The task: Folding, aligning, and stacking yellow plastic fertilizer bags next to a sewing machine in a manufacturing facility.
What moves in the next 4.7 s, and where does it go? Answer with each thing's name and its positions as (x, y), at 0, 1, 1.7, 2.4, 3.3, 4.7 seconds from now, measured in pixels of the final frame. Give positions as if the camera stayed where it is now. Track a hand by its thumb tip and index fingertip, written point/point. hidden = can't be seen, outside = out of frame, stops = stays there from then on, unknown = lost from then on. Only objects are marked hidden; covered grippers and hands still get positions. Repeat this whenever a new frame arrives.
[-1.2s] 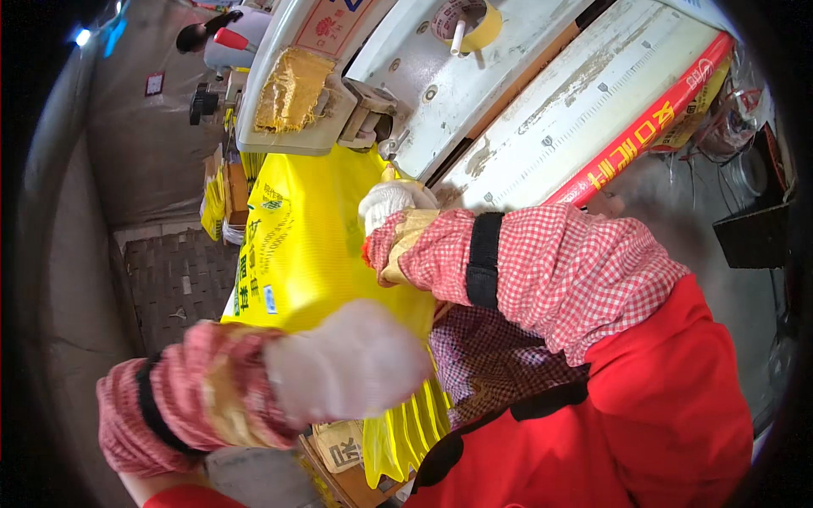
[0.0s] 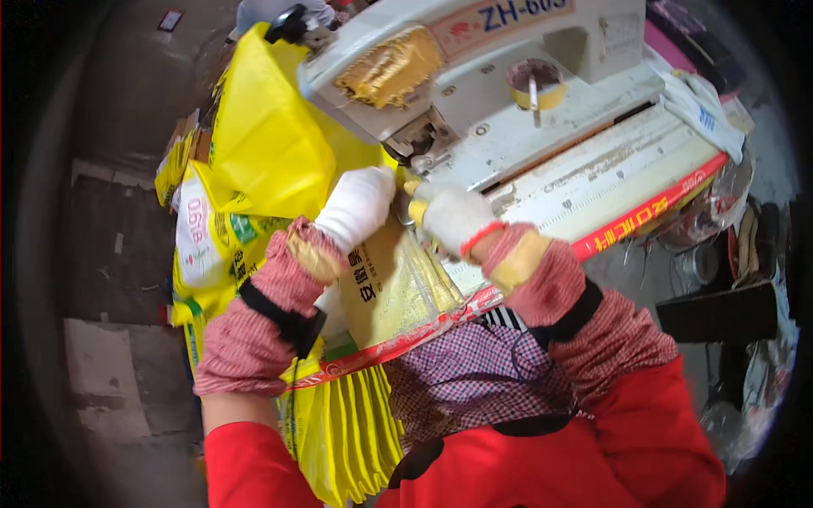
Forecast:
yellow plastic fertilizer bag: (260, 159) (220, 304) (251, 368) (248, 449) (313, 434) (296, 456)
yellow plastic fertilizer bag: hidden (202, 375) (202, 375) (202, 375) (202, 375) (252, 313)
left hand: (383, 194)/(381, 195) (275, 335)/(248, 302) (251, 406)/(265, 398) (315, 483)/(313, 474) (386, 470)/(382, 477) (292, 297)/(293, 302)
right hand: (412, 208)/(410, 204) (373, 192)/(373, 187) (251, 290)/(248, 270) (312, 360)/(302, 349) (364, 355)/(349, 350) (300, 286)/(319, 280)

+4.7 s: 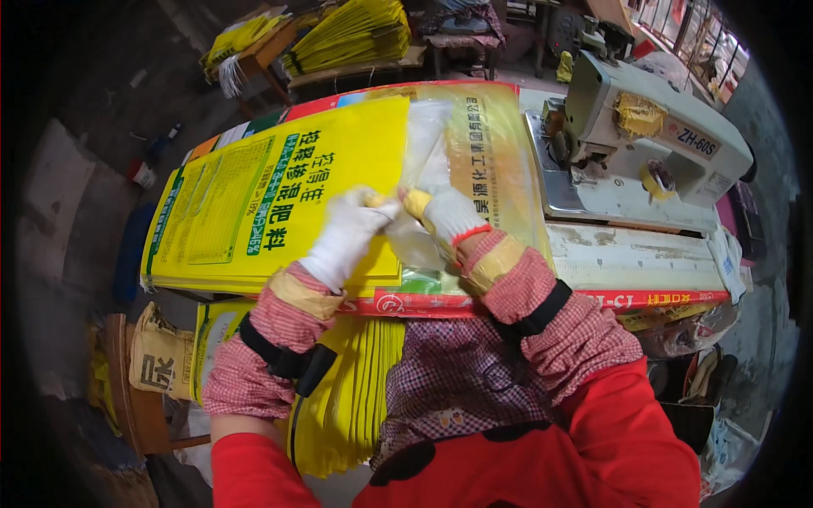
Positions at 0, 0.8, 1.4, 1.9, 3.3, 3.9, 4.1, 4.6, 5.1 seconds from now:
yellow plastic fertilizer bag: (286, 197) (280, 231) (294, 245) (303, 229) (434, 305) (455, 288) (442, 259) (431, 192) (448, 156)
left hand: (394, 201)/(382, 208) (381, 396)/(371, 393) (351, 115)/(365, 98) outside (512, 135)/(519, 130) (518, 160)/(522, 159) (510, 116)/(511, 111) (596, 166)/(593, 149) (593, 236)/(552, 183)
right hand: (400, 197)/(409, 205) (398, 138)/(384, 141) (351, 215)/(343, 210) (412, 360)/(411, 352) (577, 309)/(568, 298) (579, 334)/(576, 325) (556, 286)/(551, 278) (552, 191)/(545, 183) (537, 199)/(534, 189)

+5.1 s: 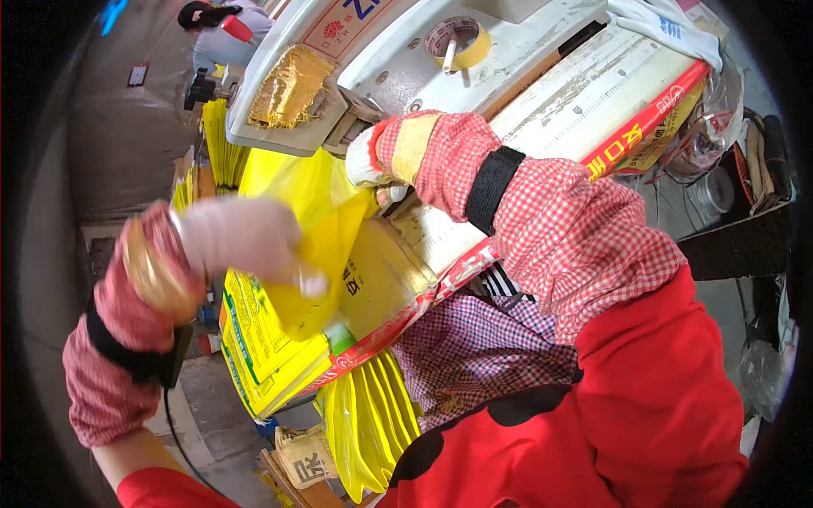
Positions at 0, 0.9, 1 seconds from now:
yellow plastic fertilizer bag: (311, 222) (281, 252) (283, 248)
left hand: (319, 291)/(283, 270) (370, 403)/(363, 391) (374, 401)/(363, 385)
right hand: (373, 198)/(369, 189) (379, 207)/(386, 195) (393, 196)/(401, 185)

